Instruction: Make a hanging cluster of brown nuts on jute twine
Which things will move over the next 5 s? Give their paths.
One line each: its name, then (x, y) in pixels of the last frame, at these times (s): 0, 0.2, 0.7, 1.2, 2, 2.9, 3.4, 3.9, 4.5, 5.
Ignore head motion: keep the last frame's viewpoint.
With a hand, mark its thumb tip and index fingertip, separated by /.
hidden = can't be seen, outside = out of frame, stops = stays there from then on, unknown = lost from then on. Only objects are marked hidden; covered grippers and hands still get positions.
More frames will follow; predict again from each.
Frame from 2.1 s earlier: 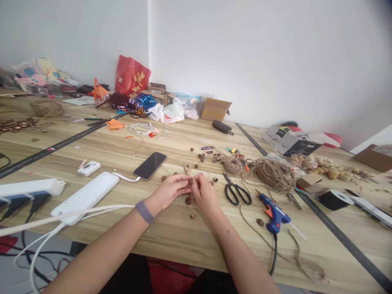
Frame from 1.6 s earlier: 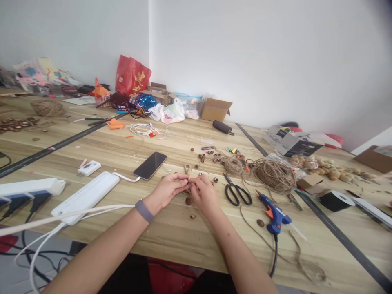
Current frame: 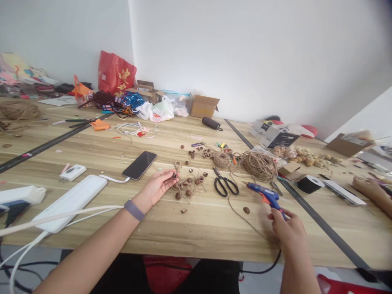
blue hot glue gun: (268, 197) (282, 189) (216, 158) (206, 168) (201, 172) (199, 175) stops
right hand: (269, 207)/(271, 208) (268, 200)/(270, 199) (214, 171)/(211, 162) (201, 174)/(199, 170) (196, 177)/(194, 176) (193, 179)/(192, 183) stops

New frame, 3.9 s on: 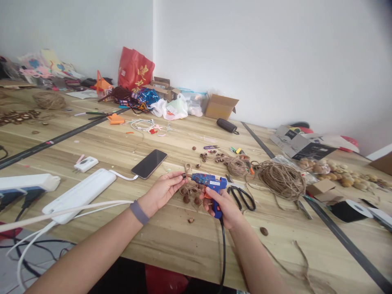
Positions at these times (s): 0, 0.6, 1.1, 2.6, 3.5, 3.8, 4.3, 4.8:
right hand: (205, 187)/(203, 193) (204, 187)/(203, 193) (204, 187)/(202, 193) (203, 186)/(205, 198) (203, 186)/(207, 199) stops

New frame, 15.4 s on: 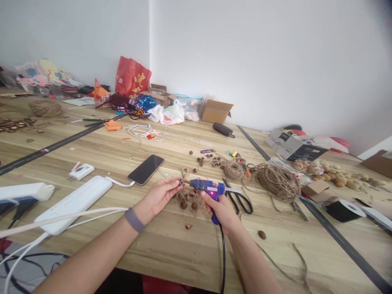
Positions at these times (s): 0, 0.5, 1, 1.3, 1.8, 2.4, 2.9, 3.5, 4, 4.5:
blue hot glue gun: (211, 189) (211, 189) (210, 190) (210, 189) (210, 190) (210, 190) (225, 189) (305, 244) (301, 233) hidden
right hand: (200, 190)/(209, 207) (199, 190)/(208, 209) (198, 191)/(209, 208) (198, 191)/(207, 206) (197, 192)/(207, 206) (198, 193)/(208, 207) (223, 186)/(214, 192) (287, 235)/(283, 227) (281, 230)/(286, 223) unknown

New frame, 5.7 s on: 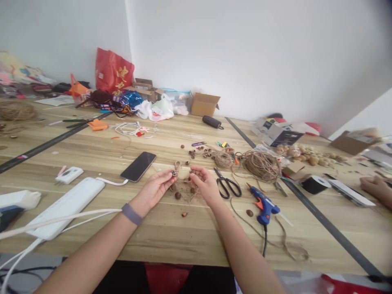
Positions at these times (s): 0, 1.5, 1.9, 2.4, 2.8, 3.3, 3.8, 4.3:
small dark brown nut shell: (174, 173) (179, 180) (179, 180) (180, 183) (180, 182) stops
left hand: (172, 175)/(173, 170) (180, 184)/(179, 177) (181, 183)/(179, 178) (182, 185)/(181, 182) (182, 182)/(182, 176) (181, 179)/(180, 174) (183, 182)/(180, 179) (180, 181)/(177, 175)
right hand: (189, 174)/(189, 169) (178, 184)/(182, 183) (178, 184)/(182, 184) (178, 187)/(181, 186) (179, 184)/(180, 184) (181, 181)/(177, 177) (181, 182)/(178, 183) (181, 184)/(178, 181)

